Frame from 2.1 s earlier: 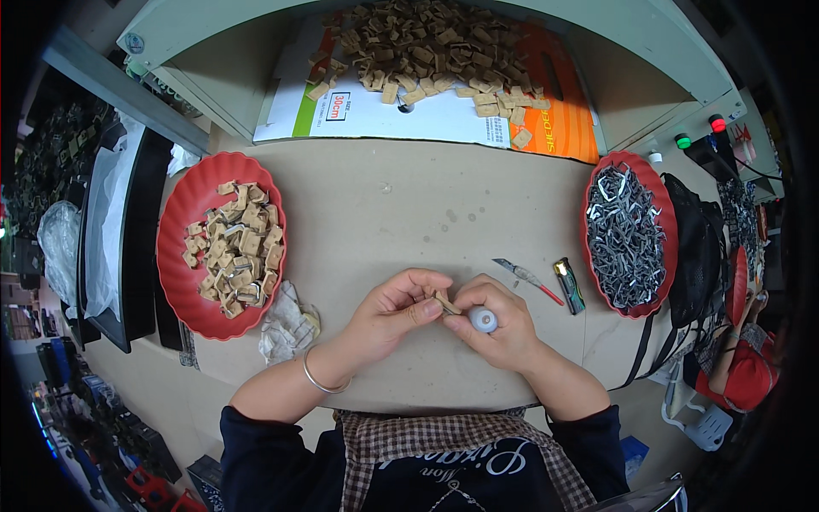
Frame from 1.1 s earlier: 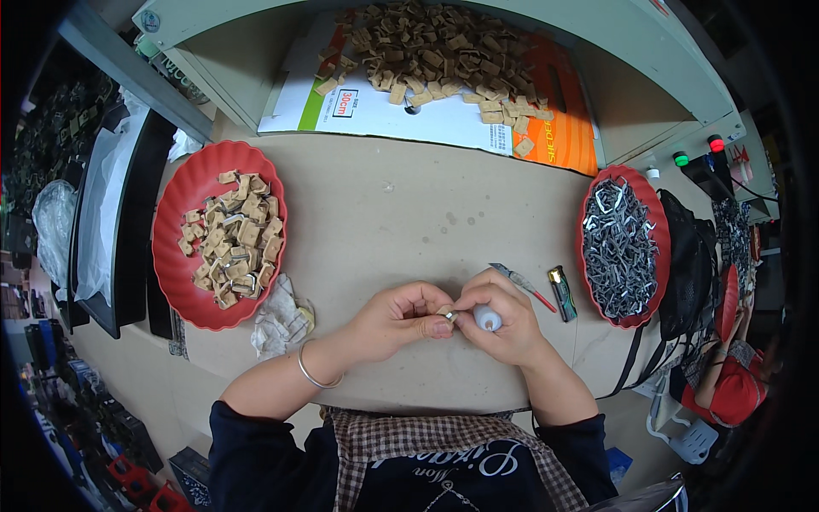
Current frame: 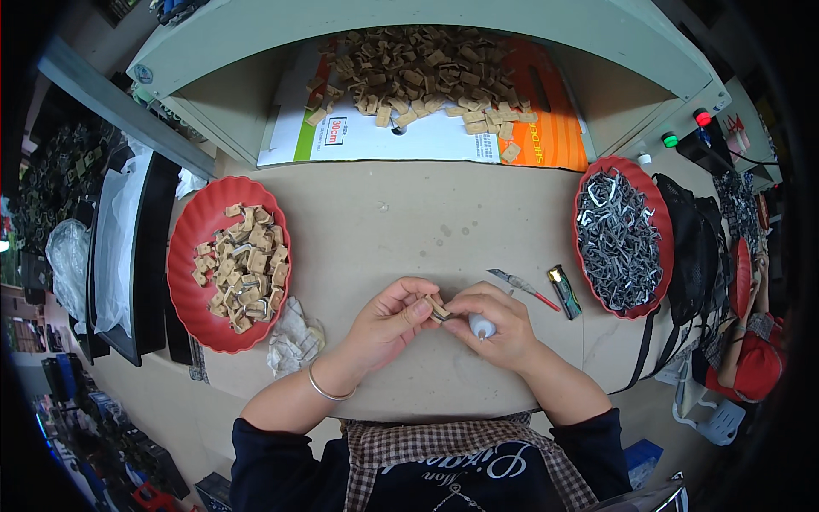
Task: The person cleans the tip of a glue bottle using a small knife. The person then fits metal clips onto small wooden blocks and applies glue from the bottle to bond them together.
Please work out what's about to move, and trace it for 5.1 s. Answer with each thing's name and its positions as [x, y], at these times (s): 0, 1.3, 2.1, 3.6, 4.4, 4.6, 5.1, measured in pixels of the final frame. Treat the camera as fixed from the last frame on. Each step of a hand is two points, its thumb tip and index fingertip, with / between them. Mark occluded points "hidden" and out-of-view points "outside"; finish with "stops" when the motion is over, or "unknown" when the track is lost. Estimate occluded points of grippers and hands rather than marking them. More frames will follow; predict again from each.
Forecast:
small plastic glue bottle: [481, 326] [474, 338] [477, 331] [497, 297] [497, 303] [498, 301] [489, 315]
small wooden block: [436, 308] [436, 309] [442, 328] [450, 314] [427, 288] stops
metal clip: [439, 317] [432, 313] [443, 334] [442, 308] [420, 277] stops
left hand: [421, 302]/[435, 289] [433, 321]/[436, 300] [436, 338]/[435, 325] [443, 321]/[447, 310] [412, 289]/[425, 285] stops
right hand: [449, 324]/[451, 307] [451, 325]/[455, 305] [449, 339]/[456, 325] [467, 306]/[469, 279] [495, 316]/[497, 284] [488, 314]/[504, 283] [472, 325]/[496, 300]

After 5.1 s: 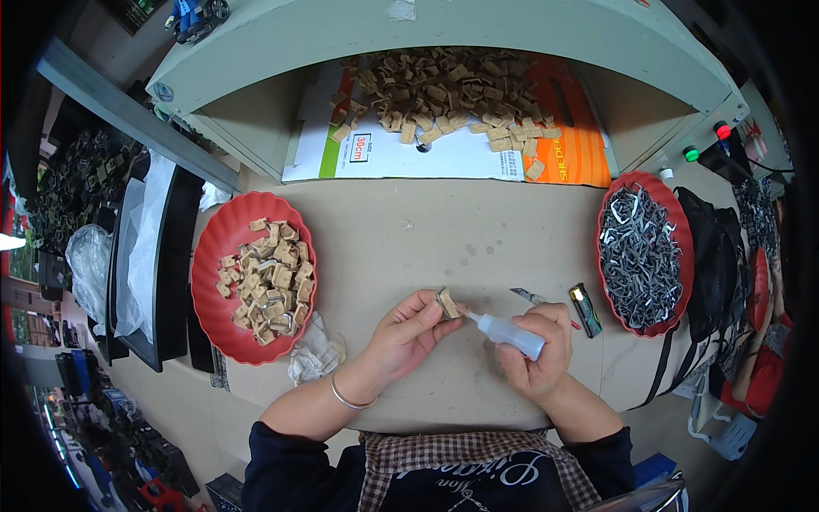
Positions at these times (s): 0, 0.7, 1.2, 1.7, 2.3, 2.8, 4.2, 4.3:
small plastic glue bottle: [509, 335] [504, 336] [503, 338] [503, 340] [503, 342] [504, 343] [534, 286] [534, 286]

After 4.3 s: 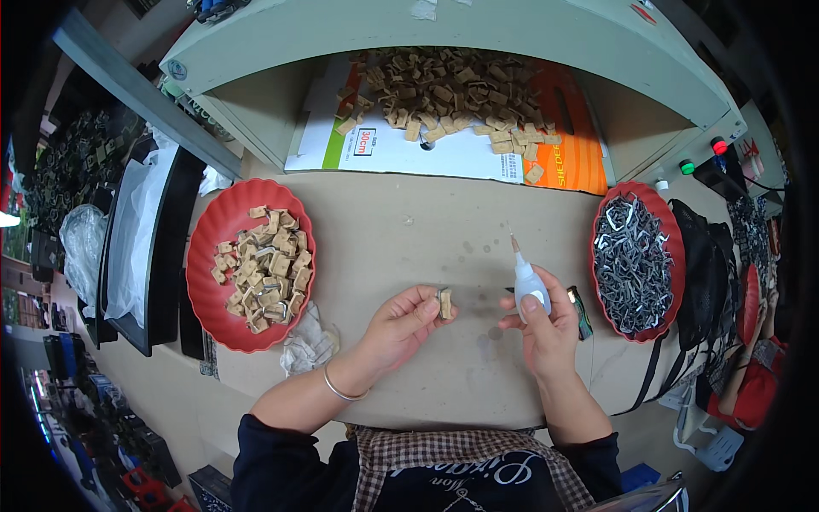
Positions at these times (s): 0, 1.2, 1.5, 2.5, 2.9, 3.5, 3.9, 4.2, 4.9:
small plastic glue bottle: [530, 285] [500, 326] [492, 333] [493, 332] [496, 332] [497, 333] [497, 333] [488, 326] [483, 321]
small wooden block: [445, 303] [459, 330] [459, 338] [458, 336] [458, 337] [457, 337] [462, 337] [441, 320] hidden
metal clip: [440, 293] [457, 337] hidden hidden hidden hidden hidden hidden hidden
left hand: [432, 301]/[443, 302] [456, 346]/[461, 328] [454, 349]/[459, 333] [456, 347]/[456, 334] [453, 347]/[452, 327] [452, 346]/[450, 330] [459, 344]/[458, 331] [441, 329]/[444, 315] [380, 247]/[385, 215]
right hand: [528, 296]/[528, 266] [474, 340]/[472, 320] [470, 349]/[473, 330] stops

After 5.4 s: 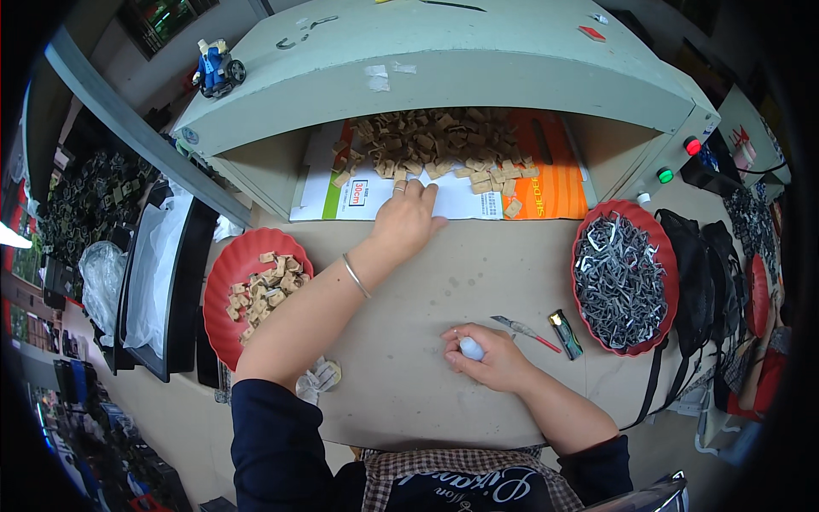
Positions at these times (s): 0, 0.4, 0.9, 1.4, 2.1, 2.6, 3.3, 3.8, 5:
small plastic glue bottle: [471, 347] [473, 343] [472, 346] [475, 343] [487, 334] [473, 343] [604, 272] [615, 297] [476, 374]
small wooden block: [425, 205] [430, 227] hidden hidden [452, 342] [436, 333] [437, 338] stops
left hand: [428, 212]/[427, 191] [423, 258]/[425, 248] [436, 248]/[436, 234] [411, 265]/[418, 251] [444, 356]/[453, 339] [431, 340]/[438, 328] [430, 342]/[434, 327] [433, 339]/[437, 325] [442, 347]/[448, 340]
right hand: [451, 355]/[449, 337] [451, 355]/[448, 337] [451, 356]/[448, 338] [453, 354]/[449, 336] [460, 344]/[458, 331] [450, 347]/[452, 335] [601, 280]/[610, 268] [586, 292]/[590, 283] [461, 358]/[461, 342]

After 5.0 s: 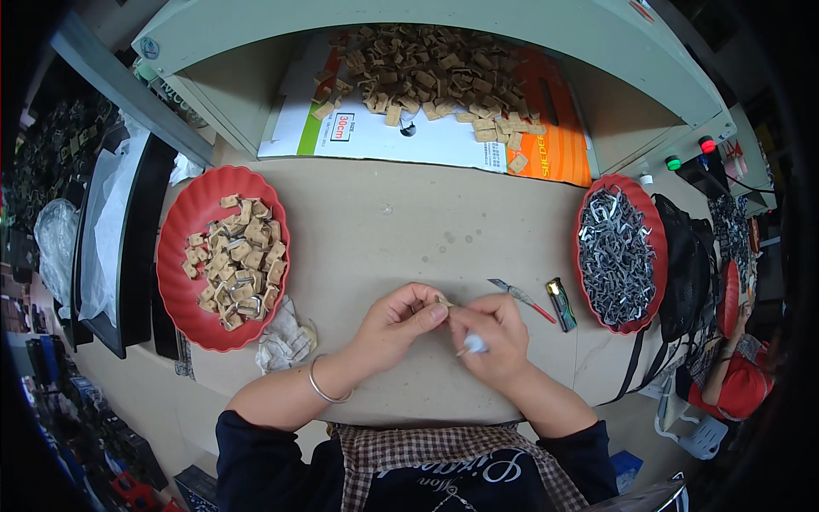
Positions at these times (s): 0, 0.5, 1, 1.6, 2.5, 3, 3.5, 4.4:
small plastic glue bottle: [475, 343] [481, 324] [475, 323] [475, 323] [477, 326] [480, 320] [498, 303] [485, 312]
metal clip: [450, 305] [446, 312] [441, 312] [444, 311] [436, 292] [445, 306] [450, 311] hidden
left hand: [436, 311]/[443, 303] [431, 304]/[438, 281] [432, 301]/[438, 280] [437, 301]/[448, 281] [431, 298]/[443, 278] [429, 299]/[442, 279] [441, 314]/[447, 294] [448, 326]/[444, 316]
right hand: [457, 324]/[460, 306] [449, 326]/[460, 308] [444, 323]/[460, 309] [445, 324]/[458, 315] [450, 322]/[460, 303] [452, 317]/[460, 299] [466, 311]/[469, 292] [459, 318]/[454, 300]

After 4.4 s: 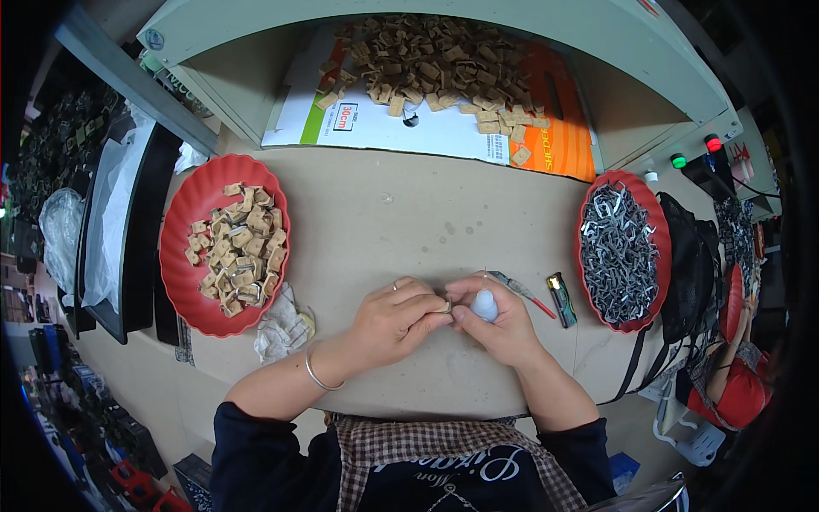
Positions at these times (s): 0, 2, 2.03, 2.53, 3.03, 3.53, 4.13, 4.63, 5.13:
small plastic glue bottle: [484, 305] [515, 277] [514, 276] [555, 297] [495, 296] [491, 312] [482, 314] [477, 316] [477, 318]
small wooden block: [445, 307] [437, 299] [436, 298] [420, 276] stops
metal clip: hidden [431, 288] [430, 287] [414, 263] stops
left hand: [446, 318]/[442, 307] [422, 294]/[433, 293] [421, 292]/[432, 292] [405, 273]/[417, 272] stops
right hand: [457, 310]/[452, 291] [497, 282]/[504, 252] [496, 283]/[504, 251] [535, 309]/[546, 277] [488, 310]/[498, 282] [475, 320]/[503, 294] [461, 322]/[490, 297] [457, 326]/[483, 300] [457, 327]/[481, 303]

